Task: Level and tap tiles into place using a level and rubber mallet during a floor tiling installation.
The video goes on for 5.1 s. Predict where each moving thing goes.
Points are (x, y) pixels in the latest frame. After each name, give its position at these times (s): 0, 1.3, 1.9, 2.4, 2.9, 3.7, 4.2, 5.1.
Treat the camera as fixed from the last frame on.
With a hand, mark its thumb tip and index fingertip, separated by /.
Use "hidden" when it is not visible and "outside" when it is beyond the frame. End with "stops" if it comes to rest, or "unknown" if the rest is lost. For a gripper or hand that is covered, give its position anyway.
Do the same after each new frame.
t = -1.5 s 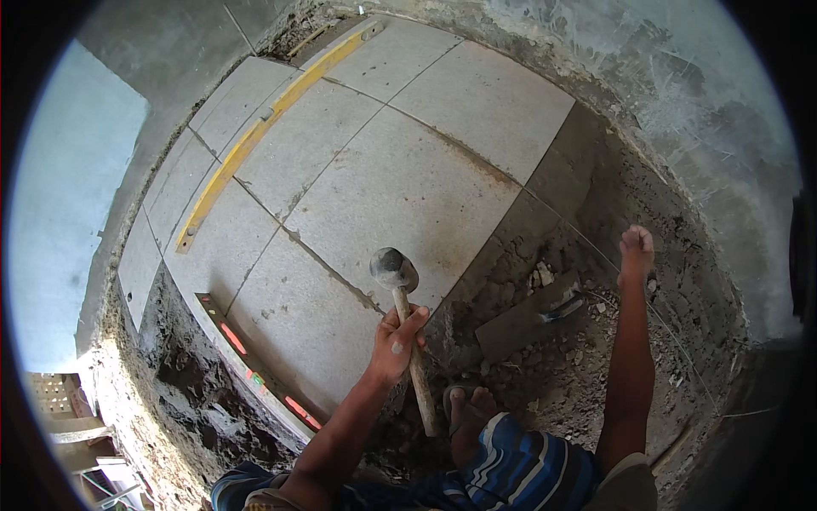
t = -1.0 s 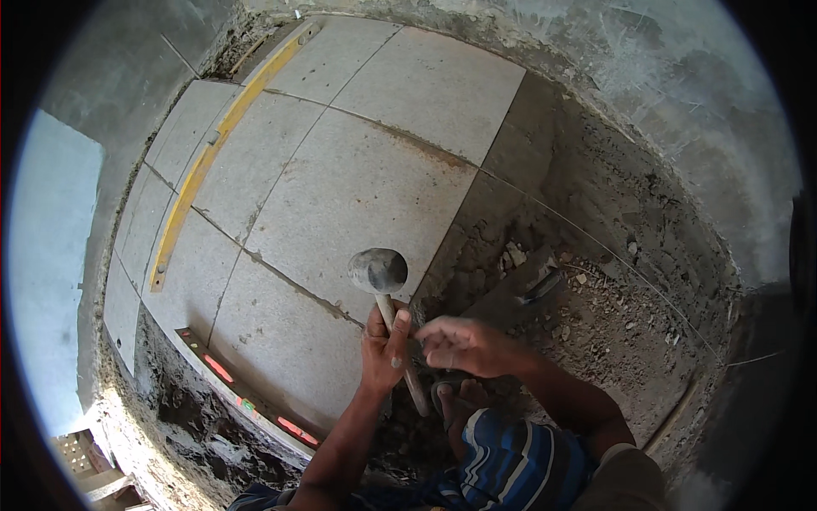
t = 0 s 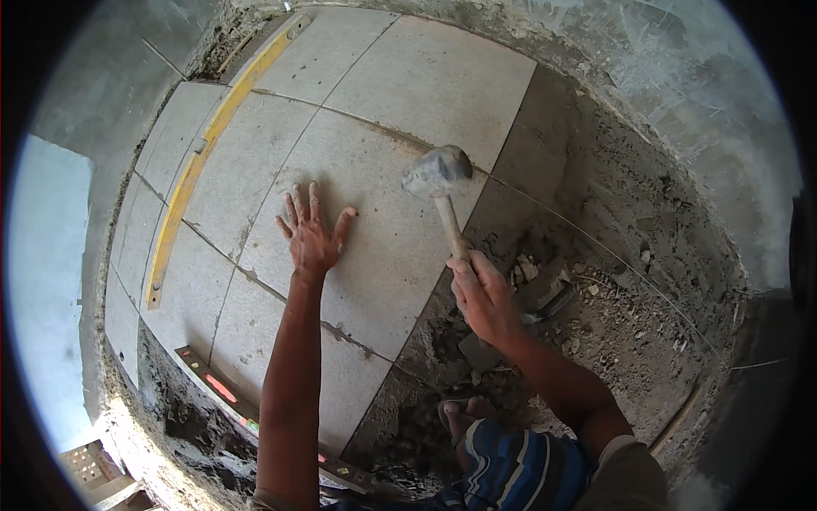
rubber mallet with wooden handle: (446, 211) (370, 164) (391, 183) (409, 198) (489, 218) (480, 223) (465, 225) (534, 128)
left hand: (354, 216)/(311, 186) (314, 197)/(269, 180) (324, 191)/(273, 176) unknown
right hand: (456, 263)/(453, 277) (390, 202)/(402, 213) (415, 218)/(426, 226) (429, 235)/(443, 230) (493, 266)/(497, 258) (490, 265)/(502, 249) (484, 265)/(491, 253) (539, 163)/(543, 159)

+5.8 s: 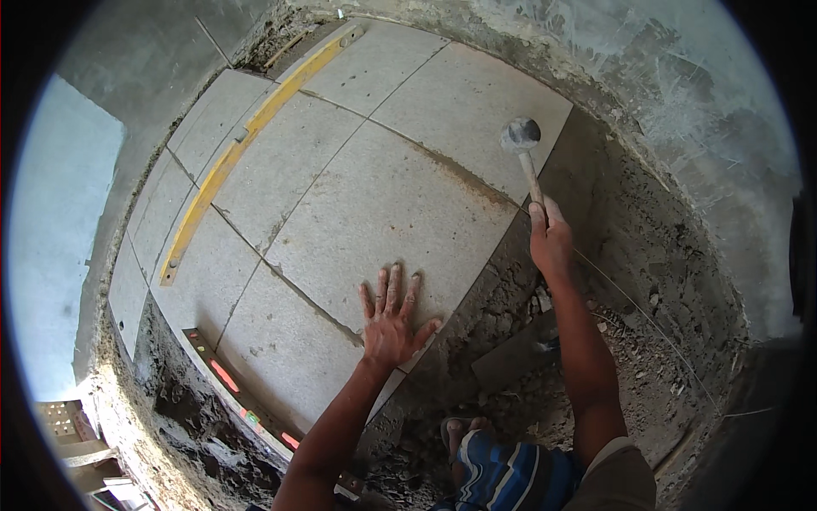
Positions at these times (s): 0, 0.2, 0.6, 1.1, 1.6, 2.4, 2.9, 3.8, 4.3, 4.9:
rubber mallet with wooden handle: (527, 164) (481, 191) (324, 324) (290, 338) (291, 322) (357, 279) (277, 336) (361, 291) (354, 279) (224, 325)
left hand: (437, 322)/(413, 276) (381, 321)/(348, 288) (267, 316)/(245, 306) unknown
right hand: (534, 206)/(539, 198) (501, 237)/(502, 227) (389, 330)/(384, 303) (358, 345)/(352, 320) (354, 331)/(352, 307) (403, 300)/(411, 284) (345, 340)/(339, 313) (409, 316)/(413, 296) (410, 299)/(415, 283) (276, 320)/(285, 301)

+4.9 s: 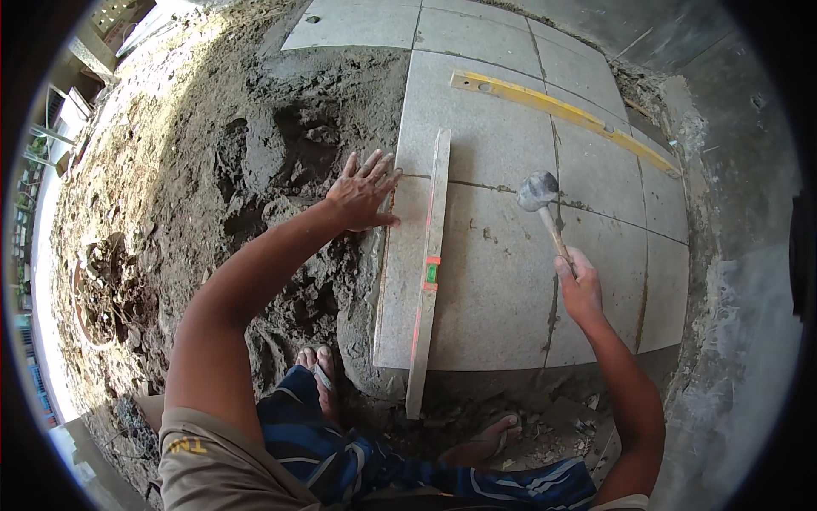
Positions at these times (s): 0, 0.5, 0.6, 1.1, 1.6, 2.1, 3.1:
rubber mallet with wooden handle: (546, 218) (479, 164) (482, 167) (608, 246) (635, 289) stops
silver spirit level with orange accents: (431, 272) (431, 272) (431, 272) (431, 272) (431, 272) (448, 271) (523, 262)
left hand: (395, 223)/(396, 171) (405, 235)/(410, 176) (406, 236)/(411, 175) (405, 235)/(405, 171) (382, 262)/(399, 191) (387, 261)/(404, 198) (392, 219)/(402, 167)
right hand: (557, 261)/(559, 254) (487, 201)/(495, 195) (489, 206)/(496, 201) (593, 274)/(602, 276) (611, 295)/(620, 300) (435, 304)/(454, 286) (541, 279)/(538, 257)

